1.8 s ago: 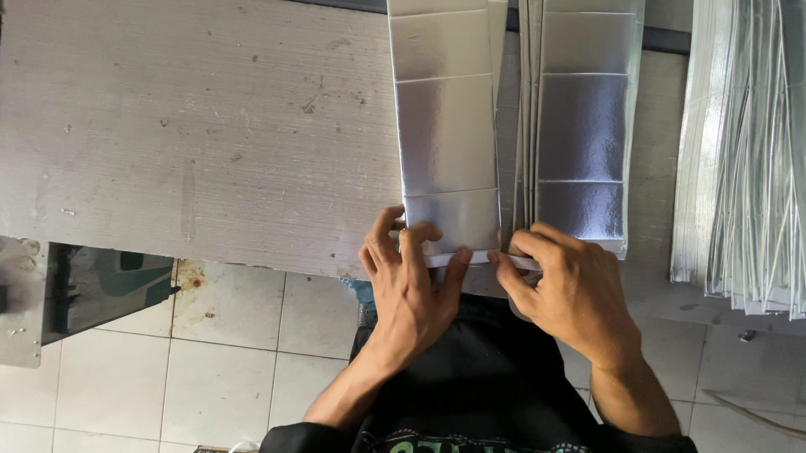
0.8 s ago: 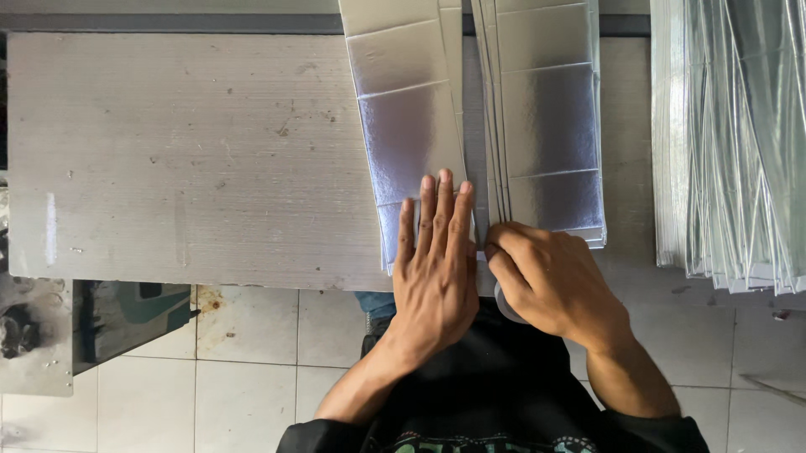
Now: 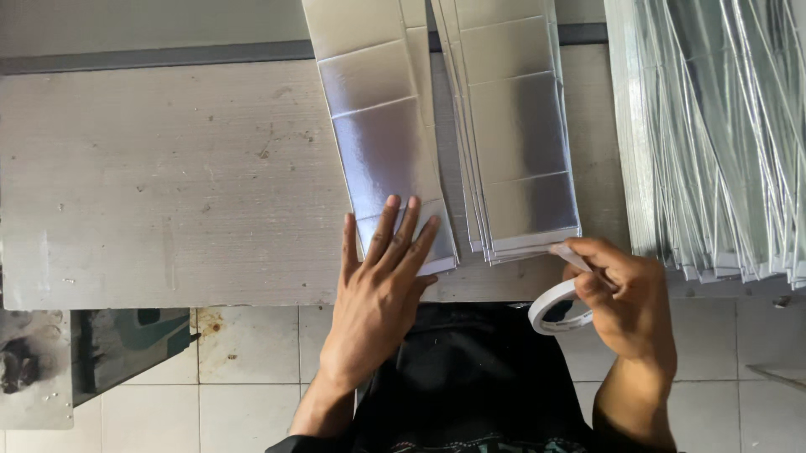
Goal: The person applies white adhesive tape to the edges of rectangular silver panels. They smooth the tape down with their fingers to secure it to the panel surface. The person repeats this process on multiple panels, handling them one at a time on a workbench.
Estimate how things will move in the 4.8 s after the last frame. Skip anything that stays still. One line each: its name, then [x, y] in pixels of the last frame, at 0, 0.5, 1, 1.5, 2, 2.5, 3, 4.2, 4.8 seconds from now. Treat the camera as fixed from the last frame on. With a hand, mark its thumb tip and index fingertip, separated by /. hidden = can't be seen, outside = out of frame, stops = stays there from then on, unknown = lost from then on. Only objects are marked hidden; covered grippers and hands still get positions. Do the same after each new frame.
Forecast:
white tape roll: [563, 306] [573, 306] [576, 305] [587, 351] [552, 358] [438, 310] [412, 313] [500, 275] [498, 274]
creased silver panel: [382, 138] [381, 126] [386, 119] [506, 108] [515, 117] stops
creased silver panel: hidden hidden hidden [380, 128] [380, 128] [375, 143] [369, 148] stops
left hand: [431, 276]/[437, 219] [414, 259]/[427, 221] [430, 281]/[439, 244] [531, 265]/[544, 234] [497, 257]/[529, 232] [393, 280]/[370, 246] [382, 302]/[366, 256] [362, 280]/[371, 261] [363, 277]/[370, 258]
right hand: [584, 281]/[556, 250] [606, 277]/[549, 223] [609, 273]/[553, 230] [655, 326]/[568, 311] [555, 351]/[551, 355] [418, 282]/[430, 290] [376, 272]/[389, 280] [452, 270]/[475, 247] [447, 261]/[504, 270]

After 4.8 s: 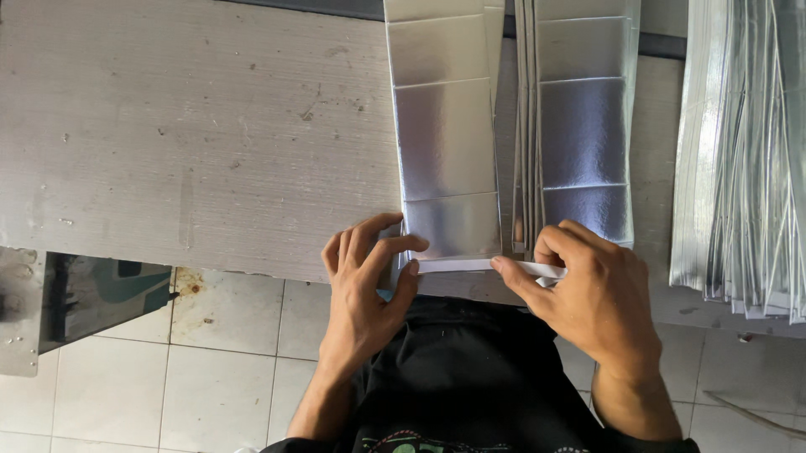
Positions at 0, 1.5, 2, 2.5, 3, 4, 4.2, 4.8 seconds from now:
white tape roll: [552, 282] [550, 292] [552, 302] [630, 393] [640, 347] [662, 356] [655, 368] [563, 329]
creased silver panel: [445, 132] [452, 128] [452, 128] [447, 132] [449, 119] [582, 113] [579, 114] [576, 126]
creased silver panel: hidden hidden hidden hidden hidden [479, 106] [479, 106] [451, 118]
left hand: [411, 265]/[423, 246] [423, 257]/[423, 220] [504, 249]/[519, 188] [508, 244]/[515, 193] [484, 260]/[503, 225] [610, 285]/[657, 252] [599, 283]/[649, 239] [465, 275]/[475, 225]
right hand: [497, 260]/[559, 278] [495, 261]/[545, 275] [524, 252]/[536, 275] [602, 393]/[627, 399] [633, 329]/[639, 355] [675, 343]/[667, 365] [708, 372]/[679, 373] [552, 296]/[550, 309]

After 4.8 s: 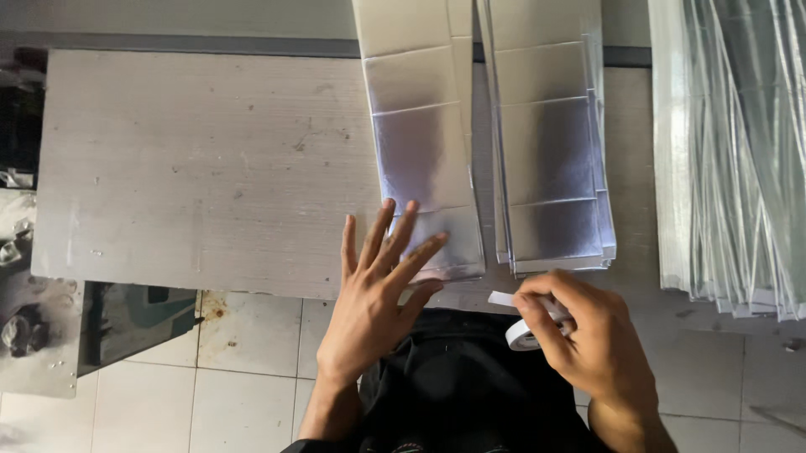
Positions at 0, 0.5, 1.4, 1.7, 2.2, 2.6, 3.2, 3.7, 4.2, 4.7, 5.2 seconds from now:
white tape roll: [535, 330] [443, 314] [442, 313] [481, 297] [511, 304] [512, 303] [512, 304] [512, 309] [511, 367] [606, 333] [602, 361]
creased silver panel: [419, 138] [413, 145] [414, 151] [414, 149] [416, 152] [421, 152] [420, 152] [418, 151] [419, 150] [421, 140] [539, 131]
left hand: [443, 283]/[445, 234] [405, 287]/[398, 251] [393, 282]/[401, 253] [389, 276]/[399, 254] [391, 274]/[402, 252] [395, 276]/[405, 251] [388, 273]/[405, 248] [450, 266]/[474, 229] [472, 258]/[478, 203] [460, 284]/[472, 237] [575, 271]/[602, 252]
right hand: [522, 298]/[523, 311] [408, 270]/[419, 275] [404, 272]/[417, 281] [431, 292]/[448, 256] [471, 272]/[500, 277] [472, 270]/[499, 277] [469, 270]/[504, 278] [487, 259]/[499, 273] [461, 348]/[507, 356] [609, 286]/[601, 305] [617, 344]/[595, 350]

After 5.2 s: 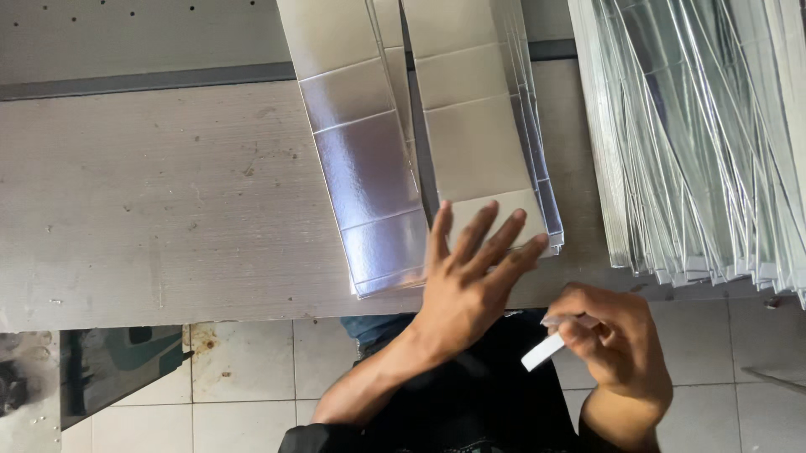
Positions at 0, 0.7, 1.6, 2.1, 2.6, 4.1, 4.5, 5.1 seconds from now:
white tape roll: [554, 344] [433, 324] [386, 322] [415, 301] [471, 290] [469, 300] [474, 305] [536, 313]
creased silver panel: [359, 145] [361, 156] [361, 161] [365, 162] [366, 163] [366, 162] [366, 161] [367, 155]
left hand: [525, 259]/[543, 237] [319, 285]/[336, 275] [344, 289]/[344, 275] [346, 286]/[350, 277] [349, 285]/[355, 274] [347, 278]/[352, 244] [425, 261]/[420, 206] [430, 281]/[428, 225]
right hand: [563, 324]/[550, 333] [426, 314]/[432, 328] [352, 282]/[369, 289] [384, 293]/[388, 258] [432, 272]/[467, 274] [438, 265]/[456, 276] [448, 261]/[454, 278] [522, 298]/[541, 313]

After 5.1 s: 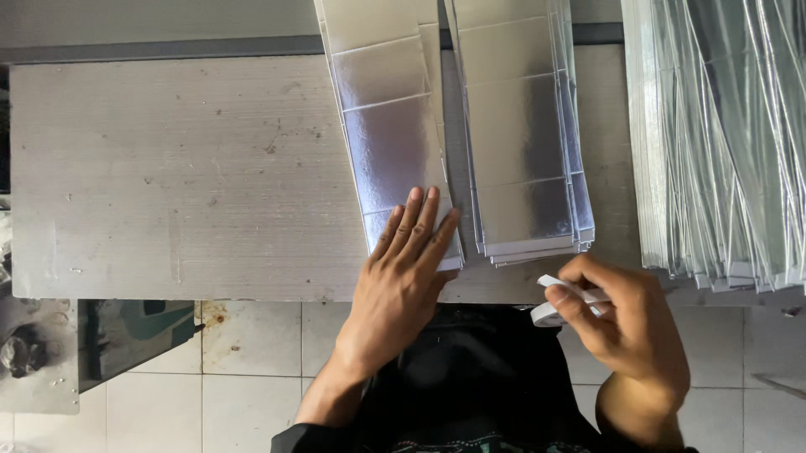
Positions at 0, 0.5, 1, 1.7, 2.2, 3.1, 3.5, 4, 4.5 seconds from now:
white tape roll: [564, 308] [582, 327] [539, 327] [423, 309] [455, 323] [432, 342] [413, 393] [413, 323] [467, 295]
creased silver panel: [393, 136] [483, 114] [517, 112] stops
stack of silver panels: hidden [389, 137] [389, 137] [389, 137] [389, 137] [373, 144] [350, 196] [347, 222] [268, 293]
left hand: [453, 270]/[457, 211] [554, 260]/[557, 220] [459, 263]/[467, 237] [360, 278]/[366, 254] [384, 285]/[368, 242] [352, 266]/[326, 249] [270, 319]/[257, 317] [289, 348]/[290, 320] [71, 342]/[102, 318]
right hand: [551, 292]/[569, 309] [597, 302]/[580, 310] [537, 358]/[518, 256] [400, 274]/[410, 284] [448, 304]/[460, 301] [470, 320]/[457, 325] [423, 419]/[405, 375] [447, 304]/[433, 314] [481, 294]/[491, 266]

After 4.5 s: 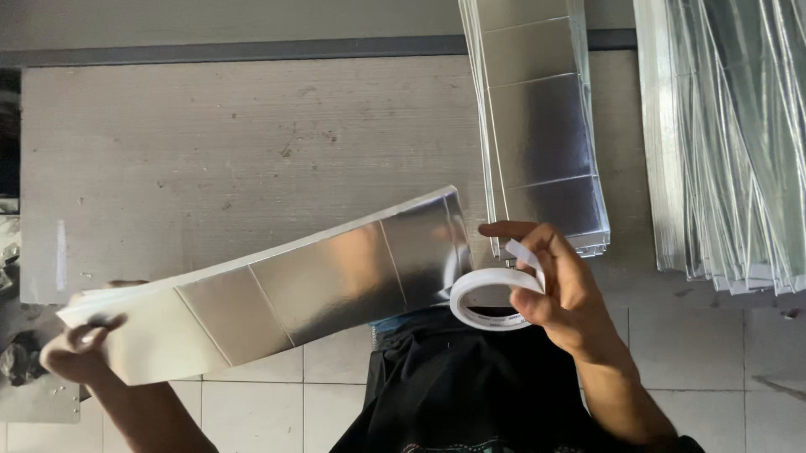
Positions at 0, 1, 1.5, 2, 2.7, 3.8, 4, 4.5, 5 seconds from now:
white tape roll: [496, 299] [424, 328] [469, 352] [461, 326] [442, 324] [475, 341] [477, 340] [471, 347] [474, 357]
stack of silver panels: [277, 296] [390, 128] [395, 140] [395, 140] [378, 146] [370, 150] stops
creased silver panel: hidden hidden hidden hidden hidden [386, 157] [344, 160] [280, 161] [328, 153]
right hand: [512, 298]/[519, 270] [426, 321]/[428, 280] [458, 369]/[474, 364] [453, 329]/[468, 308] [445, 340]/[452, 329] [460, 363]/[454, 347] [465, 365]/[457, 343] [458, 371]/[458, 357] [464, 376]/[461, 368]

